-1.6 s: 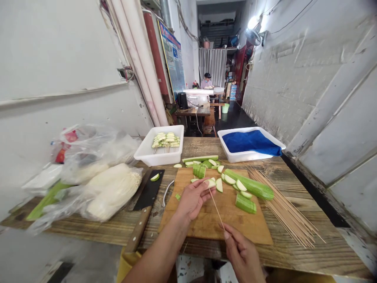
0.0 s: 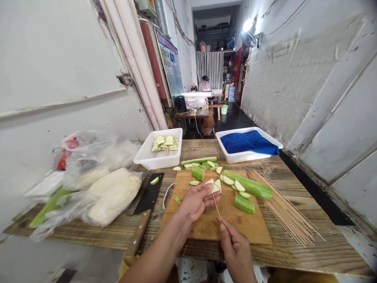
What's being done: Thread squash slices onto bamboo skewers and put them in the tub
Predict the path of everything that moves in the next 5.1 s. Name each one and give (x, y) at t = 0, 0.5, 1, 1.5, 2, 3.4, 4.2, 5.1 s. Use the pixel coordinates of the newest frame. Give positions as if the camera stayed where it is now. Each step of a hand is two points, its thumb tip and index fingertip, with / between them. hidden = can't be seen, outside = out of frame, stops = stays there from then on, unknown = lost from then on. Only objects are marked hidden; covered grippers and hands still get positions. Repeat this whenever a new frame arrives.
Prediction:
bamboo skewer: (217, 208) (218, 208) (219, 208) (249, 207) (250, 208) (218, 209) stops
half-moon squash slice: (214, 189) (216, 196) (221, 210) (251, 213) (252, 214) (225, 223) stops
half-moon squash slice: (219, 185) (219, 185) (219, 185) (219, 185) (219, 193) (206, 187) (208, 189) (208, 189)
left hand: (215, 189)/(215, 187) (214, 189)/(216, 191) (223, 204)/(226, 204) (225, 190)/(219, 180) (223, 195)/(221, 180) (205, 184)/(207, 183) (208, 184)/(210, 183) (207, 185)/(210, 185)
right hand: (221, 226)/(215, 217) (220, 217)/(213, 220) (222, 217)/(214, 225) (255, 221)/(245, 221) (254, 222)/(245, 222) (228, 230)/(222, 238) (229, 232)/(222, 241) (229, 232)/(222, 242)

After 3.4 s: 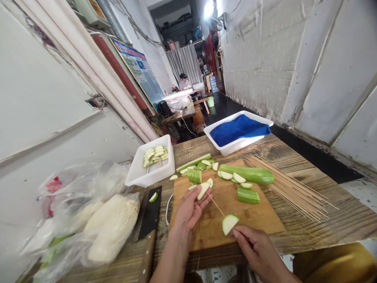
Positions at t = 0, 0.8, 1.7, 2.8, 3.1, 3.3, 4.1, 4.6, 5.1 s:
half-moon squash slice: (230, 224) (230, 225) (231, 226) (232, 227) (231, 226) (230, 226) (226, 222) (224, 219) (227, 212)
half-moon squash slice: (203, 190) (206, 191) (206, 192) (207, 193) (210, 193) (211, 195) (210, 193) (211, 193) (224, 201)
left hand: (201, 188)/(203, 186) (204, 187)/(207, 185) (204, 188)/(207, 187) (205, 188)/(208, 186) (208, 190)/(211, 188) (209, 191)/(212, 189) (208, 188)/(210, 186) (210, 191)/(212, 188) (220, 194)/(221, 192)
right hand: (234, 232)/(231, 242) (236, 233)/(232, 245) (236, 233)/(232, 246) (237, 232)/(235, 248) (235, 232)/(235, 249) (234, 233)/(233, 249) (229, 229)/(223, 239) (228, 225)/(223, 234) (229, 220)/(224, 228)

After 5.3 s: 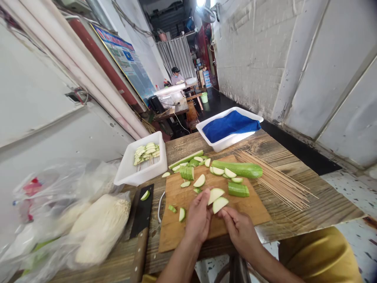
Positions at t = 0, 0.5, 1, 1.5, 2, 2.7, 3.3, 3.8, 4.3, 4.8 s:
bamboo skewer: (217, 200) (233, 185) (217, 194) (211, 203) (211, 204) stops
half-moon squash slice: (220, 205) (239, 195) (227, 207) (219, 214) (220, 215) (220, 216) (220, 216) (221, 213) (221, 213) (222, 216)
half-moon squash slice: (216, 195) (233, 186) (220, 198) (213, 205) stops
half-moon squash slice: (200, 181) (204, 179) (199, 178) (193, 183) (195, 185) (194, 185) (196, 187) (202, 187) (200, 187) (200, 190)
left hand: (208, 189)/(211, 186) (204, 186)/(204, 175) (194, 176)/(198, 176) (192, 180)/(194, 176) (195, 182)/(197, 180) (195, 181)/(196, 179) (198, 182)/(200, 179) (202, 183)/(204, 179) (198, 181)/(203, 178) (195, 183)/(198, 180)
right hand: (226, 211)/(220, 217) (242, 202)/(236, 207) (232, 216)/(227, 221) (223, 223)/(219, 230) (224, 222)/(219, 228) (224, 224)/(219, 231) (223, 221)/(219, 230) (223, 219)/(219, 227) (225, 222)/(219, 228) (226, 227)/(222, 235)

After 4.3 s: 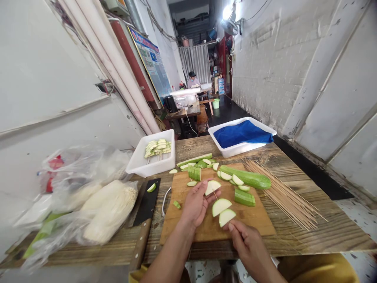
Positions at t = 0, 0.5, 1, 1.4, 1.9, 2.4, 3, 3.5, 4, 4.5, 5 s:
bamboo skewer: (220, 205) (220, 207) (218, 211) (218, 211) (221, 210) (220, 207) (231, 198) (223, 204) (225, 201) (222, 204) (225, 201)
half-moon squash slice: (227, 217) (227, 220) (226, 224) (226, 224) (228, 222) (226, 219) (237, 208) (226, 201) (229, 210) (227, 215) (231, 213)
half-moon squash slice: (221, 207) (221, 209) (219, 213) (219, 213) (221, 211) (220, 208) (231, 198) (220, 193) (223, 191) (222, 195) (226, 202)
half-moon squash slice: (213, 187) (211, 189) (204, 186) (206, 188) (212, 192) (213, 192) (227, 187) (216, 182) (217, 181) (214, 184) (218, 182)
left hand: (208, 182)/(213, 180) (204, 183)/(207, 181) (200, 180)/(203, 180) (203, 181)/(206, 182) (210, 185)/(212, 186) (212, 187)/(215, 187) (218, 188)/(219, 182) (225, 195)/(229, 195) (218, 189)/(223, 188) (221, 187)/(228, 188) (214, 183)/(222, 182)
right hand: (230, 225)/(223, 231) (231, 230)/(225, 238) (230, 233)/(227, 246) (229, 232)/(228, 246) (231, 230)/(226, 241) (229, 226)/(222, 233) (239, 216)/(232, 219) (227, 220)/(221, 228) (229, 217)/(225, 226) (229, 224)/(223, 232) (233, 223)/(228, 232)

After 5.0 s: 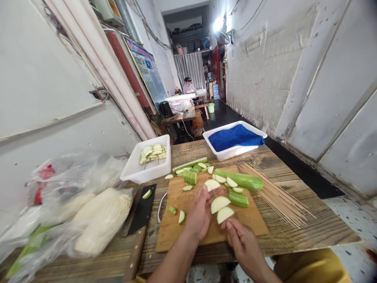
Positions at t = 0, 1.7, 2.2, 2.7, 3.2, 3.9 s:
bamboo skewer: (219, 203) (219, 213) stops
half-moon squash slice: (225, 215) (230, 227) (226, 229) stops
half-moon squash slice: (220, 204) (223, 216) (220, 218) stops
half-moon squash slice: (212, 185) (216, 206) (214, 207) stops
half-moon squash slice: (220, 178) (205, 185) (202, 188) (202, 189) (204, 191) (207, 192)
left hand: (208, 186)/(216, 185) (203, 184)/(206, 183) (200, 185)/(204, 185) (201, 186)/(203, 186) (203, 188)/(205, 187) (205, 186)/(207, 188)
right hand: (227, 224)/(223, 233) (233, 237)/(231, 248) (229, 237)/(227, 249) (229, 237)/(227, 250) (227, 234)/(224, 247) (226, 234)/(224, 247)

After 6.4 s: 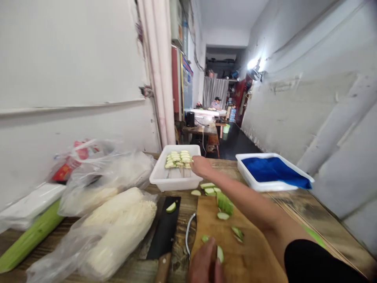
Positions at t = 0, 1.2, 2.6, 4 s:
bamboo skewer: hidden hidden (299, 266) (267, 244)
half-moon squash slice: (257, 215) (257, 215) (252, 218) (246, 214)

